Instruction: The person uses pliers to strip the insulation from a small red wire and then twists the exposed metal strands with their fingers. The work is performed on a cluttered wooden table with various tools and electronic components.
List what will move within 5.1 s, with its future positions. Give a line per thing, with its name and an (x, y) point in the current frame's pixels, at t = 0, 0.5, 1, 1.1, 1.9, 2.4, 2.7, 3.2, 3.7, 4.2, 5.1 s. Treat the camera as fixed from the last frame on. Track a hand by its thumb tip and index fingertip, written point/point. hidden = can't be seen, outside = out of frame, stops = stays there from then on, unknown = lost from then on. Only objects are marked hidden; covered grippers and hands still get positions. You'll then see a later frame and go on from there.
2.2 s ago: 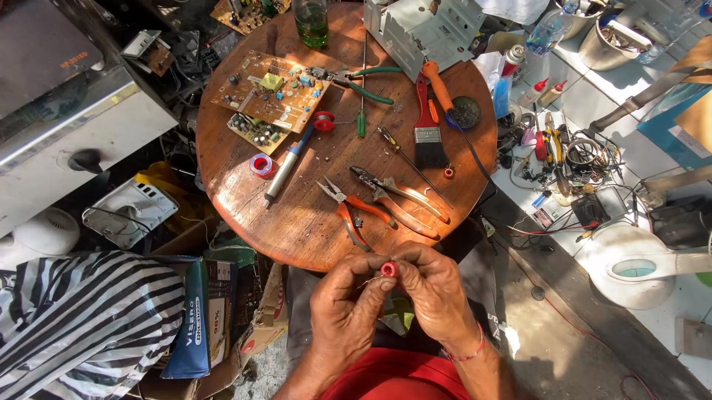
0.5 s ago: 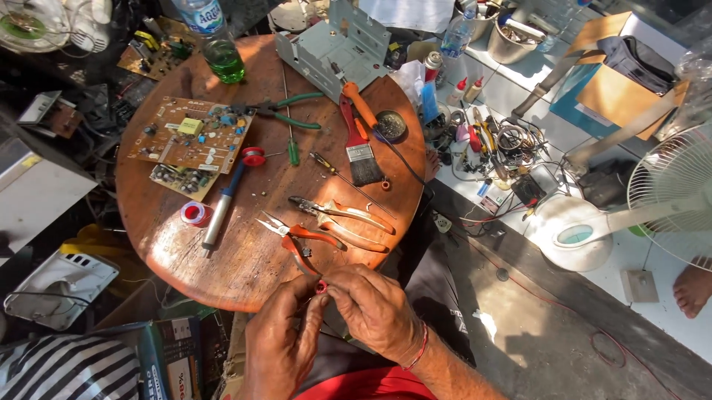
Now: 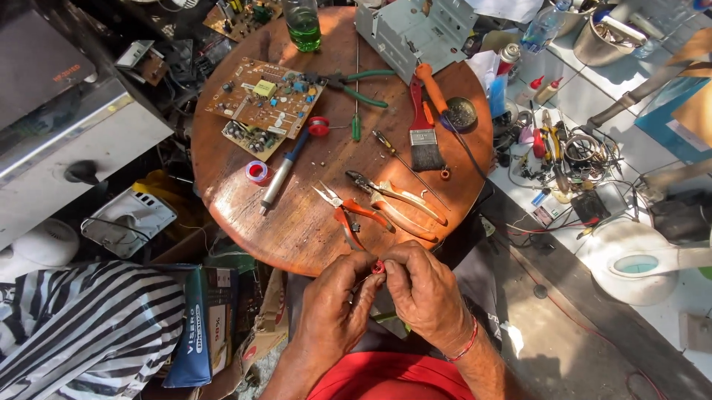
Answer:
small red ring core: (378, 267) (380, 271) (390, 275) (389, 275) (373, 273) (380, 278) (382, 281) (388, 281) (389, 288) (376, 282) (386, 292)
thin copper wire: (360, 284) (384, 258) (368, 282) (394, 284) (355, 289) (357, 300) (359, 301) (377, 285) (367, 288) (357, 292) (375, 299)
left hand: (379, 279)/(376, 264) (378, 282)/(377, 267) (388, 280)/(393, 272) (387, 279)/(394, 270) (373, 282)/(373, 265) (380, 289)/(374, 273) (380, 291)/(379, 276) (388, 294)/(382, 274) (387, 298)/(389, 285) (375, 291)/(376, 273) (388, 307)/(383, 284)
right hand: (390, 265)/(389, 259) (391, 270)/(392, 264) (405, 284)/(406, 282) (404, 286)/(406, 282) (393, 279)/(390, 271) (395, 274)/(400, 264) (393, 284)/(389, 278) (399, 287)/(405, 271) (406, 298)/(399, 303) (394, 292)/(395, 275) (397, 302)/(394, 295)

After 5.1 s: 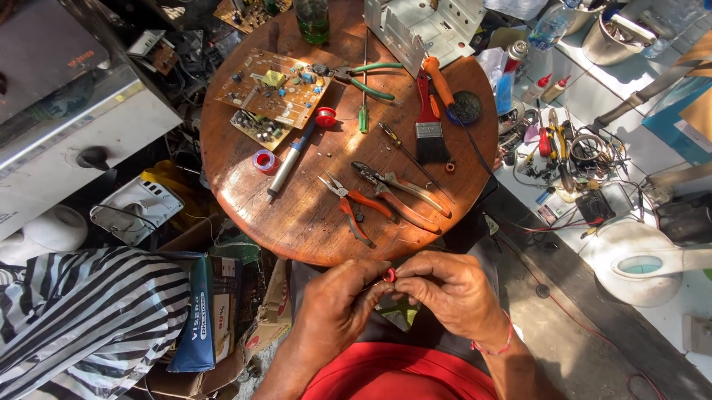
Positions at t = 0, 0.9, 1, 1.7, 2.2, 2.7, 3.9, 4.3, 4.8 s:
small red ring core: (389, 274) (400, 252) (407, 254) (441, 231) (462, 217) (434, 186) (402, 172) stops
thin copper wire: (378, 282) (409, 269) (404, 267) (376, 254) (371, 289) (368, 316) (474, 374) (469, 265) (520, 371)
left hand: (391, 290)/(386, 267) (400, 267)/(397, 247) (406, 268)/(403, 250) (387, 260)/(392, 244) (306, 261)/(313, 259) (341, 296)/(344, 293) (465, 298)/(475, 293) (478, 254)/(491, 266) (543, 373)/(550, 386)
right hand: (399, 285)/(397, 279) (426, 284)/(424, 280) (427, 288)/(427, 285) (382, 289)/(387, 248) (455, 225)/(462, 211) (433, 192)/(438, 181) unknown

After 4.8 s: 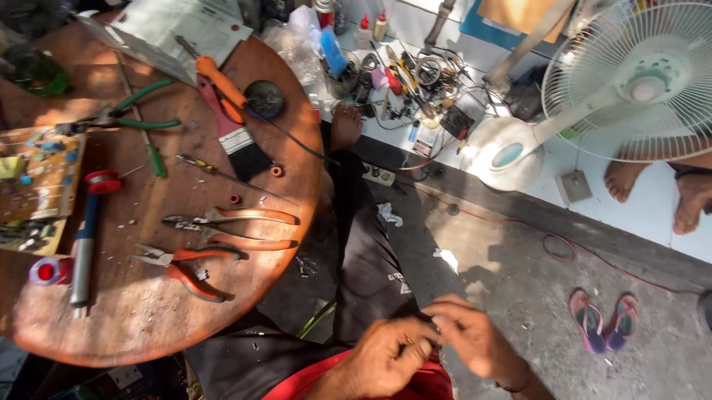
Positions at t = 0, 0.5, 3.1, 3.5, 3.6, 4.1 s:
thin copper wire: (414, 342) (445, 325) hidden hidden hidden hidden
left hand: (425, 342)/(438, 347) (412, 329)/(412, 281) unknown
right hand: (440, 317)/(429, 319) (466, 314)/(459, 322) (353, 192)/(348, 183) (345, 252)/(368, 215) (353, 247)/(376, 208) (260, 169)/(266, 153)

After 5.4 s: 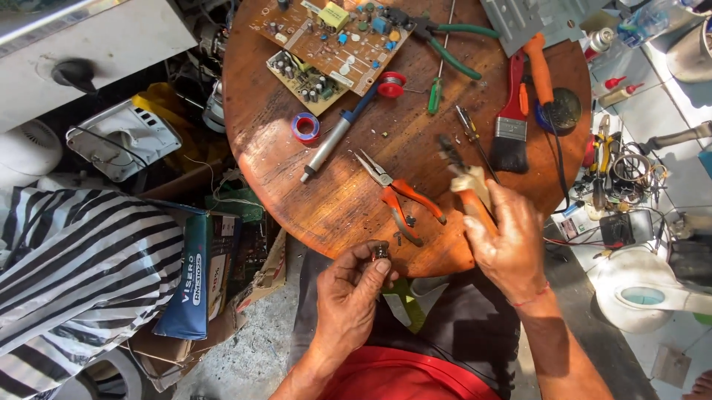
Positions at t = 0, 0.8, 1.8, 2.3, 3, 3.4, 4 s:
small orange copper-wound coil: (380, 251) (383, 255) (390, 266) (394, 266) (388, 261) (388, 257) (388, 268)
combination pliers with worn orange and cream handles: (469, 184) (435, 287) (447, 292) (444, 291) (444, 298) (442, 294) (430, 298)
left hand: (383, 263)/(383, 246) (390, 267)/(381, 251) (396, 280)/(392, 271) (397, 276)/(390, 264) (394, 274)/(387, 259) (386, 266)/(388, 266) (387, 273)/(385, 287)
right hand: (470, 221)/(488, 184) (447, 327)/(465, 271) (469, 325)/(479, 285) (460, 339)/(472, 280) (454, 341)/(464, 286) (456, 337)/(465, 281) (444, 343)/(442, 288)

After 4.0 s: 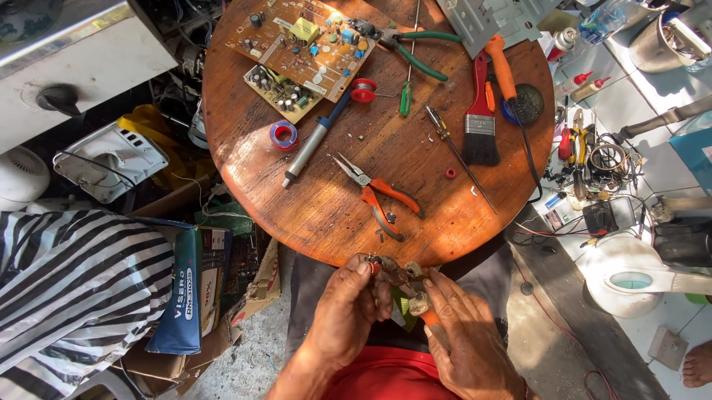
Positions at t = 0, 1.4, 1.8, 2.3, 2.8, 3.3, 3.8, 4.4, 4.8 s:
small orange copper-wound coil: (373, 264) (342, 239) (364, 249) (368, 250) (363, 258) (366, 248) (383, 284) (410, 309) (414, 316)
combination pliers with worn orange and cream handles: (415, 291) (393, 304) (398, 273) (414, 287) (393, 287) (402, 278) (441, 327) (462, 320) (458, 328)
left hand: (369, 267)/(368, 281) (341, 253)/(333, 227) (363, 257)/(357, 246) (367, 258)/(361, 250) (365, 254)/(359, 252) (366, 258)/(356, 255) (386, 300)/(379, 275) (407, 314)/(412, 300) (408, 322)/(415, 306)
right hand: (432, 334)/(425, 280) (404, 356)/(402, 302) (409, 324)/(415, 278) (416, 333)/(413, 296) (415, 333)/(407, 293) (422, 332)/(412, 290) (442, 346)/(432, 313) (482, 337)/(489, 293) (477, 360)/(480, 301)

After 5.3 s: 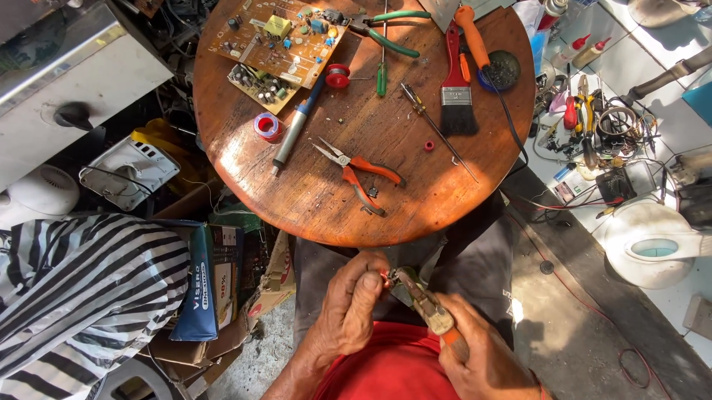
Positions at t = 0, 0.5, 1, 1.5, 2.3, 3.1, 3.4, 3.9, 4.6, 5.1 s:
small orange copper-wound coil: (387, 277) (390, 259) (398, 266) (400, 265) (381, 261) (367, 261) (367, 268) (361, 260) (363, 258) (374, 273)
combination pliers with worn orange and cream handles: (435, 316) (433, 310) (430, 320) (442, 310) (450, 312) (427, 316) (421, 292) (419, 279) (415, 285) (416, 321)
left hand: (370, 278)/(389, 278) (374, 264)/(382, 244) (395, 276)/(392, 257) (401, 282)/(395, 261) (383, 277)/(372, 260) (359, 260)/(362, 255) (358, 257)/(353, 256) (352, 255)/(352, 258) (370, 270)/(355, 263) (363, 275)/(373, 263)
right hand: (452, 342)/(424, 298) (446, 339)/(416, 311) (436, 359)/(411, 345) (451, 338)/(429, 297) (448, 336)/(445, 282) (437, 343)/(421, 289) (434, 318)/(434, 268) (430, 293)/(436, 251) (439, 321)/(427, 262) (428, 357)/(409, 340)

